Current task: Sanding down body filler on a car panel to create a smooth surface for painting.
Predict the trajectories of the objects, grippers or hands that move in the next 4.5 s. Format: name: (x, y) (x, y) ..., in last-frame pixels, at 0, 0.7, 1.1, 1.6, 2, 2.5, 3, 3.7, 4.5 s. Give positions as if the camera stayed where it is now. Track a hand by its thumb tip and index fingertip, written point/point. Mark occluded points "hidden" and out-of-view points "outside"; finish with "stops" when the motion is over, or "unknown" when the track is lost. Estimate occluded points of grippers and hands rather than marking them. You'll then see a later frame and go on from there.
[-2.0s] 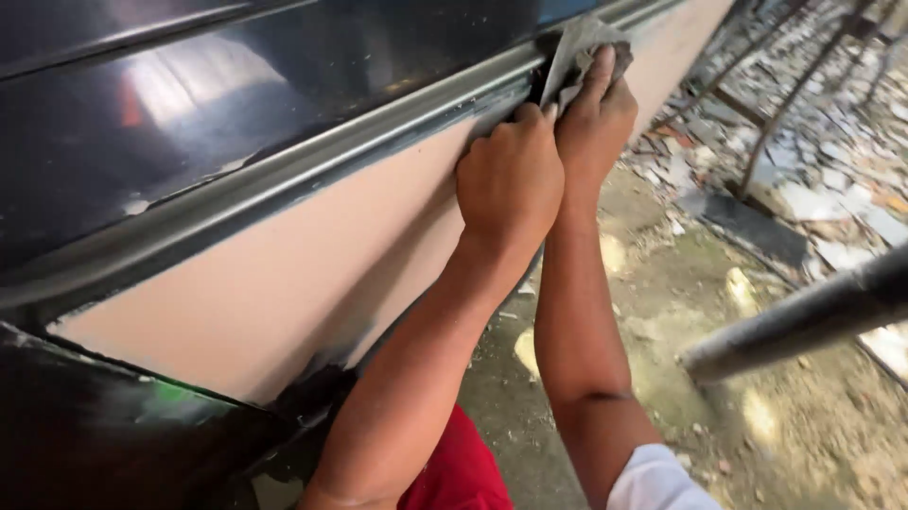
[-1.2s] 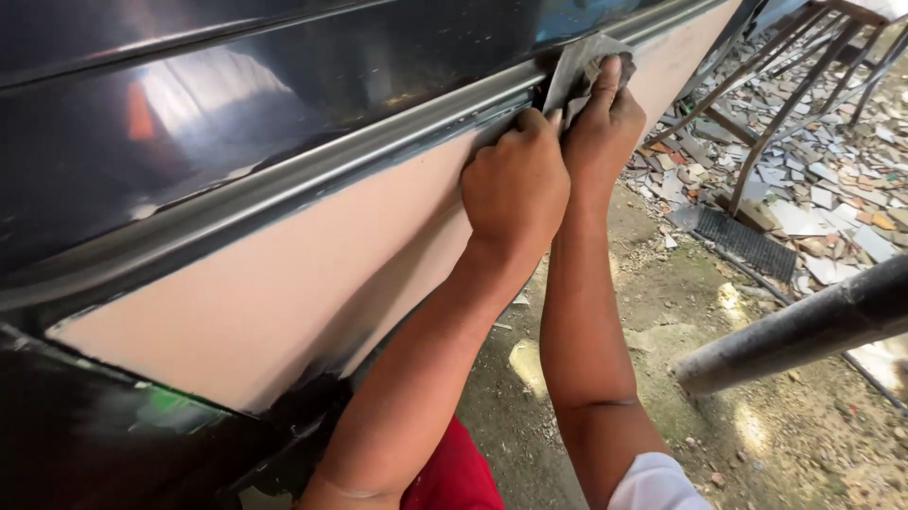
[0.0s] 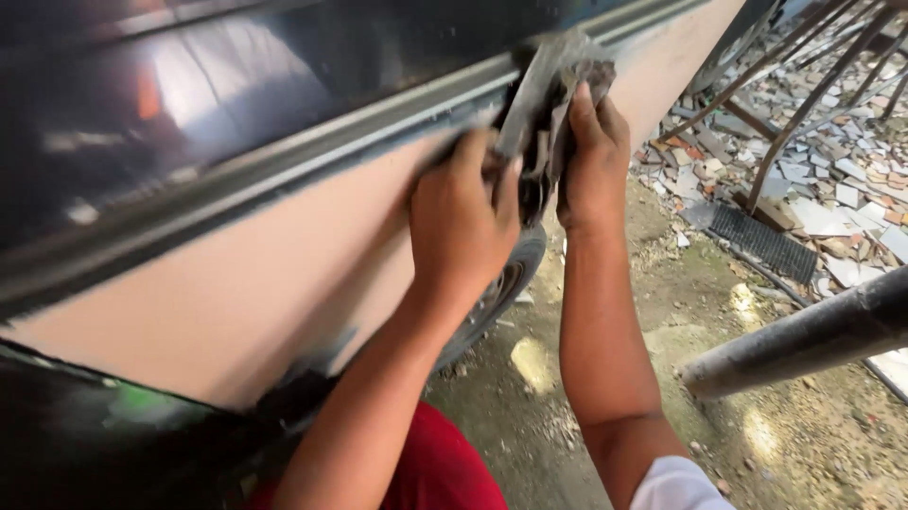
folded gray sandpaper bundle: (550, 113) (554, 105) (553, 99) (552, 98) (539, 92) (540, 97) (532, 99) (523, 102) (516, 116)
left hand: (513, 162)/(498, 143) (506, 135)/(512, 174) (508, 92)/(518, 129) (494, 83)/(505, 97) (481, 90)/(501, 114) (503, 121)/(514, 124) (496, 119)/(508, 146) (483, 128)/(499, 155) (477, 135)/(490, 156)
right hand: (575, 89)/(557, 82) (581, 68)/(581, 79) (591, 60)/(578, 78) (600, 67)/(572, 101) (586, 62)/(570, 127) (582, 61)/(567, 119) (573, 63)/(559, 117) (566, 69)/(551, 122) (561, 82)/(551, 135)

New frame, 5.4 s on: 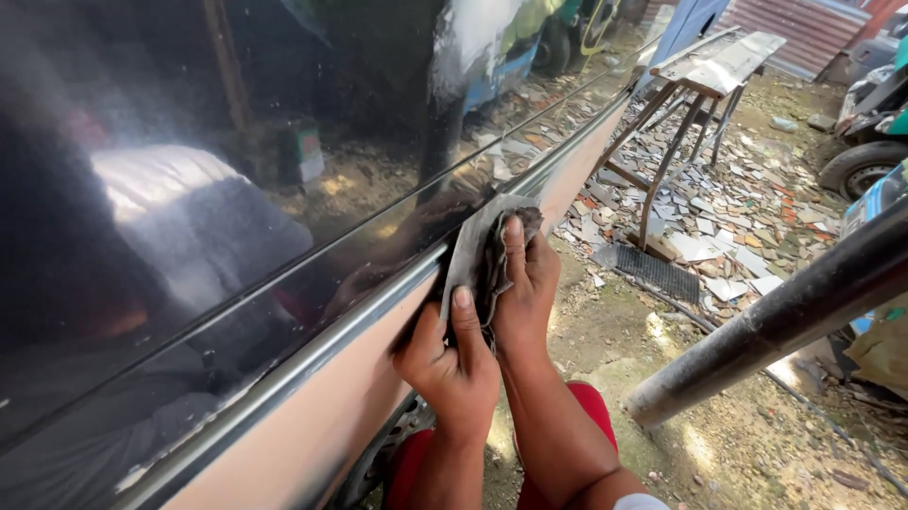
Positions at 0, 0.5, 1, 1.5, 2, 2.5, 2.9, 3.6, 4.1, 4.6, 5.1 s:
folded gray sandpaper bundle: (485, 261) (480, 271) (461, 285) (444, 306) (433, 311) (412, 326) (414, 332) (419, 337) (430, 321) (439, 311) (497, 277)
left hand: (459, 294)/(470, 313) (452, 304)/(464, 316) (428, 330)/(441, 337) (402, 353)/(419, 349) (391, 360)/(409, 363) (364, 379)/(387, 378) (367, 387)/(388, 383) (393, 395)/(397, 375) (404, 377)/(404, 362) (418, 354)/(415, 354) (479, 281)/(476, 311)
right hand: (518, 223)/(519, 266) (510, 228)/(497, 264) (497, 244)/(498, 288) (480, 257)/(487, 304) (470, 263)/(485, 313) (450, 268)/(458, 316) (453, 276)/(457, 323) (459, 280)/(429, 293) (460, 283)/(433, 280) (468, 275)/(457, 290) (510, 232)/(501, 262)

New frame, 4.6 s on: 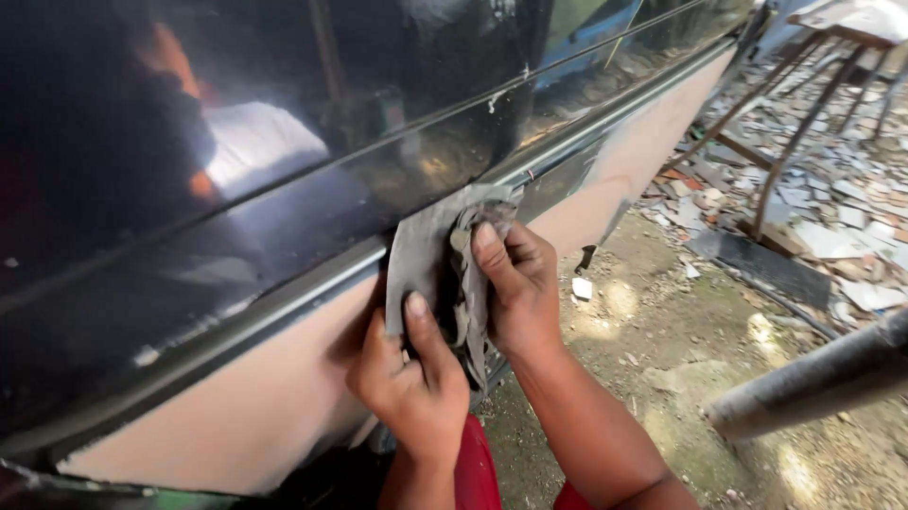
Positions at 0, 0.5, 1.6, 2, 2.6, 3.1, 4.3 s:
folded gray sandpaper bundle: (444, 266) (514, 237) (545, 223) (598, 179) (621, 163) (650, 178) (441, 302)
left hand: (410, 304)/(414, 306) (482, 237)/(482, 269) (517, 215)/(519, 249) (618, 172)/(591, 218) (621, 158)/(597, 184) (650, 198)/(598, 188) (386, 326)/(395, 348)
right hand: (480, 232)/(471, 249) (537, 191)/(526, 224) (572, 189)/(547, 204) (589, 177)/(576, 179) (626, 132)/(606, 136) (650, 134)/(623, 143) (470, 254)/(472, 289)

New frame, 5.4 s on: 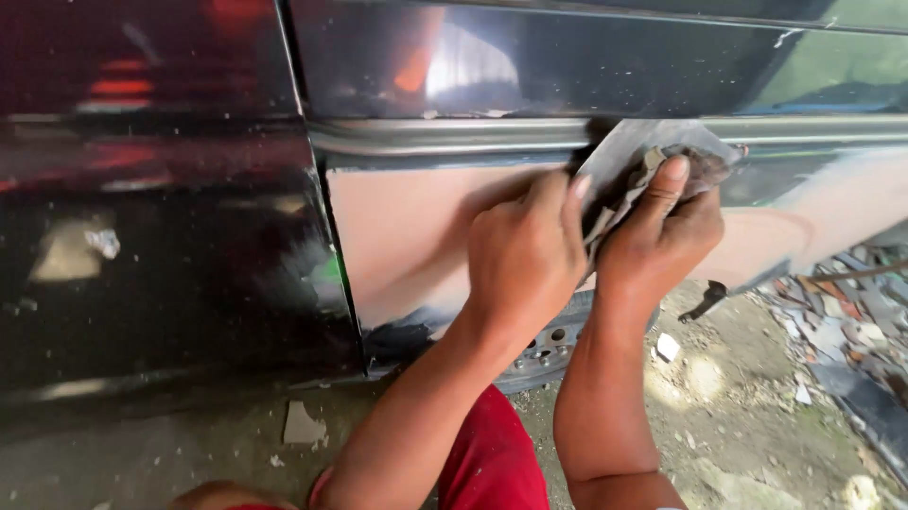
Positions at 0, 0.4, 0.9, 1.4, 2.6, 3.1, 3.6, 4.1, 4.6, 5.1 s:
folded gray sandpaper bundle: (636, 178) (627, 188) (635, 179) (632, 172) (624, 187) (631, 187) (642, 193) (639, 197) (670, 201) (686, 204)
left hand: (575, 184)/(555, 218) (573, 193)/(544, 228) (589, 188)/(562, 214) (580, 175)/(564, 211) (589, 174)/(555, 194) (620, 179)/(597, 213) (564, 172)/(572, 209) (571, 177)/(566, 195) (633, 178)/(603, 202) (680, 174)/(631, 217)
right hand: (686, 165)/(657, 183) (681, 168)/(653, 202) (688, 160)/(659, 192) (672, 162)/(646, 203) (665, 184)/(661, 218) (642, 197)/(655, 201) (729, 195)/(699, 181) (705, 201)/(677, 181) (737, 200)/(689, 175) (719, 200)/(685, 174)

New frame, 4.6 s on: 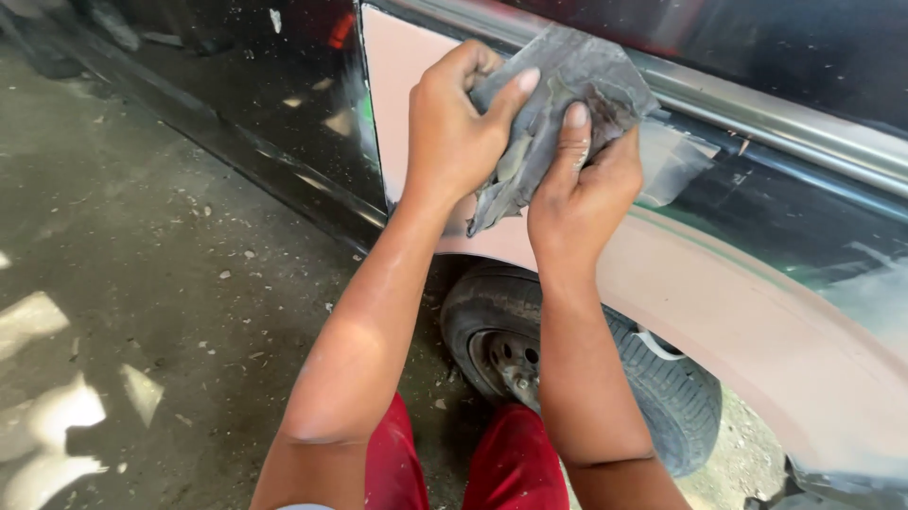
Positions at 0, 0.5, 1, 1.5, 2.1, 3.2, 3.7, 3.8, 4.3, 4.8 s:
folded gray sandpaper bundle: (553, 113) (554, 113) (552, 107) (550, 104) (545, 100) (543, 94) (520, 95) (518, 95) (521, 134) (498, 113)
left hand: (529, 75)/(496, 87) (521, 46)/(489, 92) (511, 47)/(491, 95) (501, 49)/(487, 103) (500, 42)/(492, 97) (496, 39)/(483, 91) (475, 44)/(481, 68) (466, 43)/(474, 68) (454, 63)/(488, 67) (448, 64)/(462, 62)
right hand: (586, 114)/(584, 95) (580, 116)/(585, 96) (570, 107)/(577, 110) (565, 101)/(570, 101) (558, 100)/(572, 95) (556, 99)/(571, 92) (528, 106)/(561, 86) (527, 105)/(559, 89) (565, 126)/(590, 110) (555, 95)/(554, 120)

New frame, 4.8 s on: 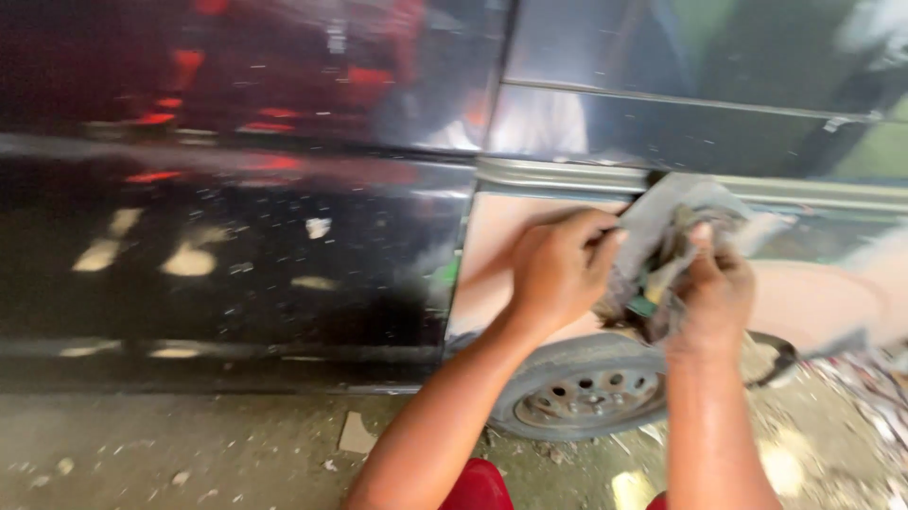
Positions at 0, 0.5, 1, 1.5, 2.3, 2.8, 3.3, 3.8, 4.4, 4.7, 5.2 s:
folded gray sandpaper bundle: (664, 252) (671, 231) (633, 263) (649, 232) (690, 210) (660, 198) (660, 197) (642, 199) (604, 195) (564, 207) (553, 202)
left hand: (620, 233)/(618, 223) (625, 227)/(615, 217) (574, 230)/(564, 248) (626, 237)/(605, 265) (643, 185)/(627, 229) (617, 194)/(610, 234) (623, 199)/(623, 228) (604, 213)/(578, 250) (557, 201)/(546, 242) (500, 207)/(498, 248) (494, 197)/(491, 244)
right hand: (697, 222)/(678, 234) (693, 237)/(677, 252) (665, 259)/(635, 265) (694, 218)/(660, 240) (723, 223)/(701, 234) (679, 163)/(665, 200) (713, 170)/(677, 215) (686, 181)/(662, 223) (633, 180)/(611, 221) (615, 203)/(595, 238) (630, 186)/(603, 221)

